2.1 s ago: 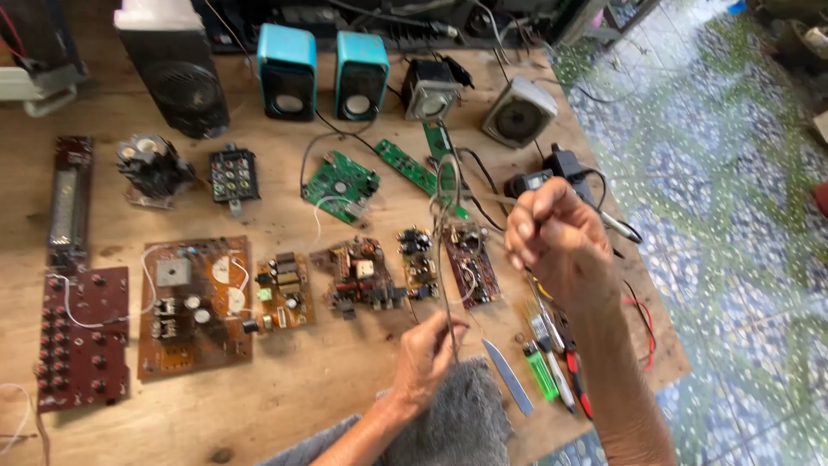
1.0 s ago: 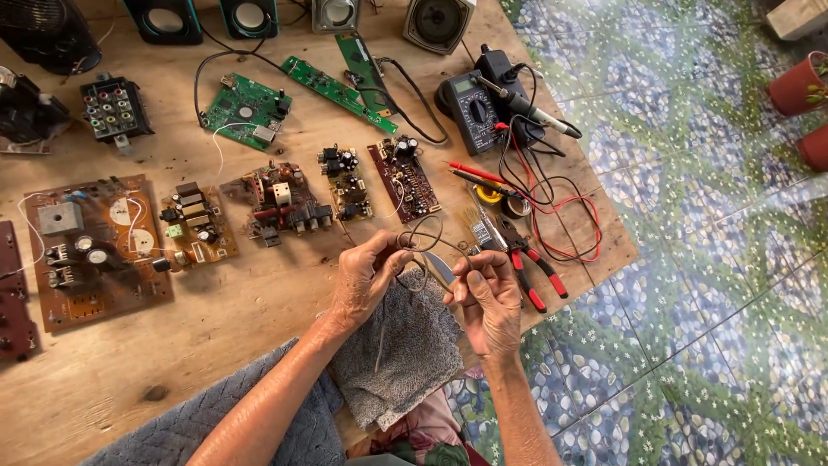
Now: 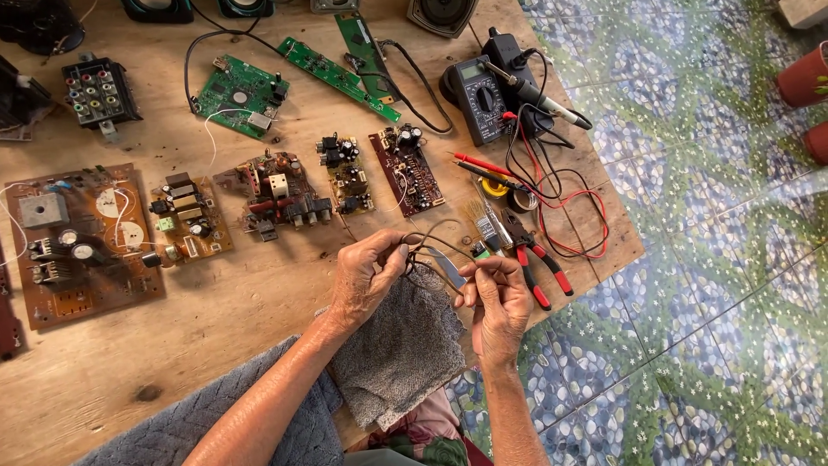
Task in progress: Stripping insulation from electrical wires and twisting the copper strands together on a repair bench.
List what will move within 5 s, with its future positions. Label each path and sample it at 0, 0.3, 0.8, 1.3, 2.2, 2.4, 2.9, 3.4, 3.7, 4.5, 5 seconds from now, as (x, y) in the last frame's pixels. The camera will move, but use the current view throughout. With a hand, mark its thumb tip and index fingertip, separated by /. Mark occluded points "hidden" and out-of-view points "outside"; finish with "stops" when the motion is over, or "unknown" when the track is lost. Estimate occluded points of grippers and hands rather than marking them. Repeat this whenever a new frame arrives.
long dark wire: (430, 251) (431, 259) (453, 288) (414, 341) (352, 446) (341, 452) outside outside outside outside outside
left hand: (407, 246)/(418, 241) (408, 245)/(415, 248) (418, 263)/(422, 262) (394, 365)/(388, 326) outside/(317, 460) outside/(302, 459) outside outside outside outside outside
right hand: (481, 271)/(480, 266) (483, 279)/(478, 277) (511, 306)/(506, 303) (465, 343)/(462, 337) outside/(359, 455) outside/(368, 458) (467, 391)/(470, 390) (448, 385)/(456, 381) (421, 441)/(443, 405) outside outside

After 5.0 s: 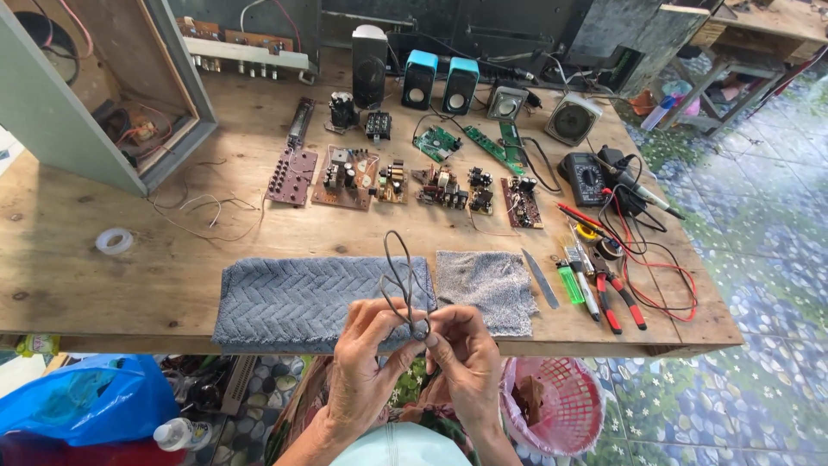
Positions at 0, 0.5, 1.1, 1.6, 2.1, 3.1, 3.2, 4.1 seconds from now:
long dark wire: (405, 287) (395, 295) (370, 293) (377, 283) (388, 296) (382, 252) (392, 243) (399, 210)
left hand: (429, 340)/(420, 317) (404, 331)/(410, 317) (357, 317)/(364, 304) (363, 314)/(370, 305) (375, 321)/(388, 317) (337, 199)/(348, 200) (338, 187)/(348, 190) (316, 195)/(330, 195)
right hand: (427, 335)/(434, 320) (424, 336)/(422, 319) (431, 342)/(421, 332) (391, 354)/(403, 310) (385, 342)/(396, 329) (431, 266)/(430, 241) (434, 254)/(431, 235) (459, 212)/(446, 220)

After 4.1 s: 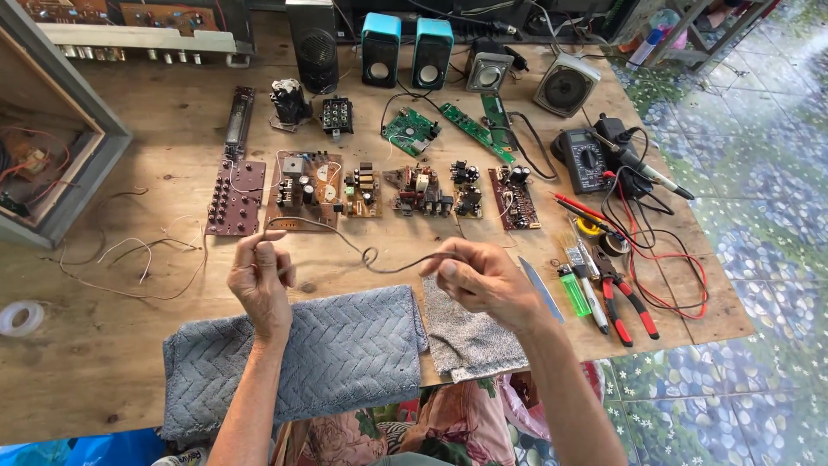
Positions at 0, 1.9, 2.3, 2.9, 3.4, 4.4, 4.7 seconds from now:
long dark wire: (367, 255) (260, 308) (283, 247) (304, 231) (316, 232) (314, 239) (315, 242)
left hand: (259, 243)/(279, 236) (38, 342)/(43, 342) unknown
right hand: (442, 261)/(427, 269) (492, 280)/(475, 274) (419, 293)/(414, 284) (424, 282)/(421, 283) (484, 231)/(484, 225) (542, 217)/(538, 214) (546, 217)/(541, 214)

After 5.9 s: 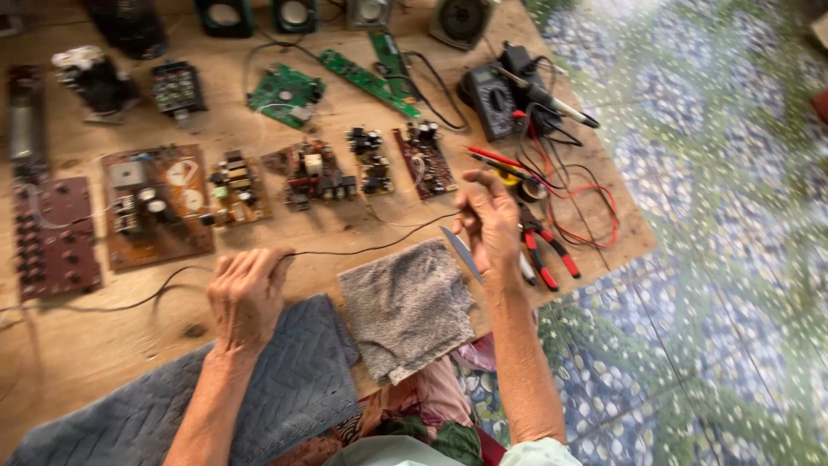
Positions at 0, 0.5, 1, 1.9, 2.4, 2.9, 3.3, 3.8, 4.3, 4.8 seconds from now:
long dark wire: (194, 268) (220, 273) (226, 273) (222, 271) (206, 277) (197, 285) (200, 287) (206, 285) (196, 291) (193, 296)
red and black pliers: (537, 241) (537, 241) (536, 234) (535, 253) (406, 289) (376, 287) (364, 283) (359, 280) (351, 281) (353, 287)
left hand: (294, 258)/(292, 259) (299, 263)/(301, 266) (304, 262)/(301, 265) (304, 264)/(305, 269) (307, 265)/(308, 267) (308, 266)/(304, 271) (316, 273)/(312, 272) (310, 270)/(313, 270) (307, 267)/(307, 272) (305, 270)/(307, 274)
right hand: (471, 186)/(470, 173) (556, 242)/(553, 233) (531, 256)/(554, 229) (549, 260)/(539, 250) (421, 312)/(417, 310) (380, 322)/(389, 307) (362, 317)/(374, 300) (355, 315)/(368, 301) (349, 315)/(361, 302) (341, 314)/(365, 270)

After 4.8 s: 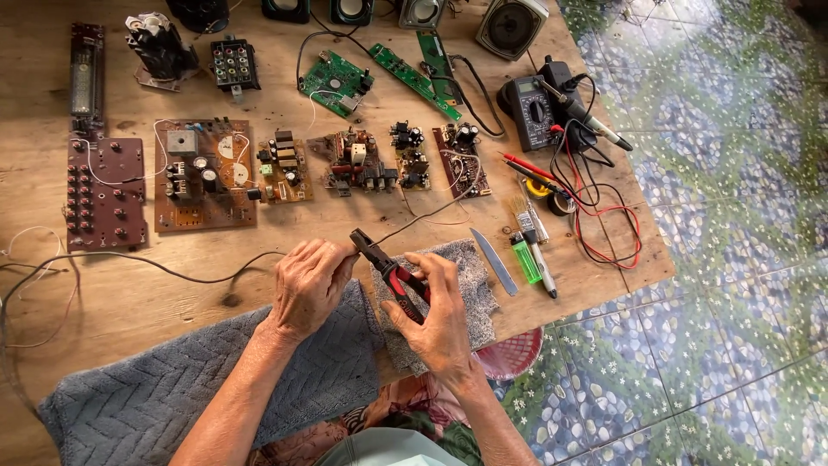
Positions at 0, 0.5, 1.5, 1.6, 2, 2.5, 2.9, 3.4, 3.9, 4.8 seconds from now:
long dark wire: (246, 264) (229, 287) (193, 260) (174, 262) (103, 268) (126, 252) (96, 262) (16, 318) outside (180, 284)
red and black pliers: (393, 274) (406, 278) (421, 275) (424, 269) (400, 266) (409, 256) (402, 261) (405, 262) (407, 258) (445, 249)
short dark wire piece: hidden hidden (446, 232) (446, 232) (446, 232) (446, 232) (446, 232) hidden hidden (441, 195)
left hand: (352, 252)/(353, 257) (364, 260)/(359, 255) (368, 264)/(366, 264) (369, 267)/(367, 267) (371, 263)/(363, 266) (360, 254)/(353, 259) (337, 253)/(335, 256) (158, 304)/(172, 294) (24, 357)/(47, 315) (375, 204)/(399, 204)
right hand: (382, 299)/(407, 259) (394, 304)/(402, 274) (406, 299)/(407, 282) (403, 292)/(405, 272) (399, 279)/(390, 254) (412, 260)/(405, 240) (405, 267)/(399, 245) (403, 264)/(394, 248) (406, 262)/(398, 242) (407, 264)/(403, 237)

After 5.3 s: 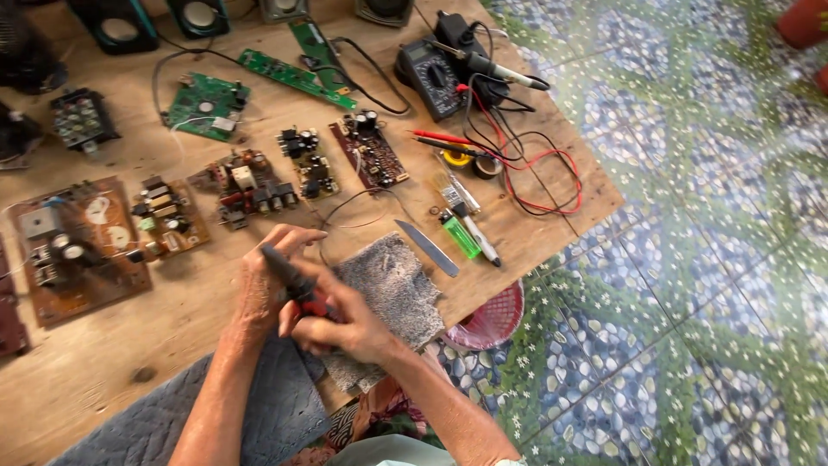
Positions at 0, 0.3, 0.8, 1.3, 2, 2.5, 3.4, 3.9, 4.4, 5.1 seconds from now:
red and black pliers: (303, 289) (441, 242) (500, 204) (484, 198) (475, 206) stops
short dark wire piece: (356, 195) (356, 195) (356, 195) (356, 195) (367, 197) (487, 237) (335, 243) (331, 241) (336, 249) (328, 255)
left hand: (315, 265)/(320, 237) (297, 244)/(321, 236) (290, 236)/(312, 232) (282, 234)/(302, 228) (288, 238)/(306, 232) (277, 231)/(293, 224) (306, 241)/(322, 243) (306, 239)/(321, 242) (317, 247)/(329, 252) (322, 251)/(334, 256)
right hand: (295, 328)/(282, 265) (435, 278)/(425, 249) (488, 224)/(510, 195) (476, 212)/(497, 188) (353, 261)/(339, 258) (478, 246)/(483, 238) (360, 247)/(368, 233) (366, 247)/(375, 241) (356, 255)/(366, 251) (334, 268)/(342, 266)

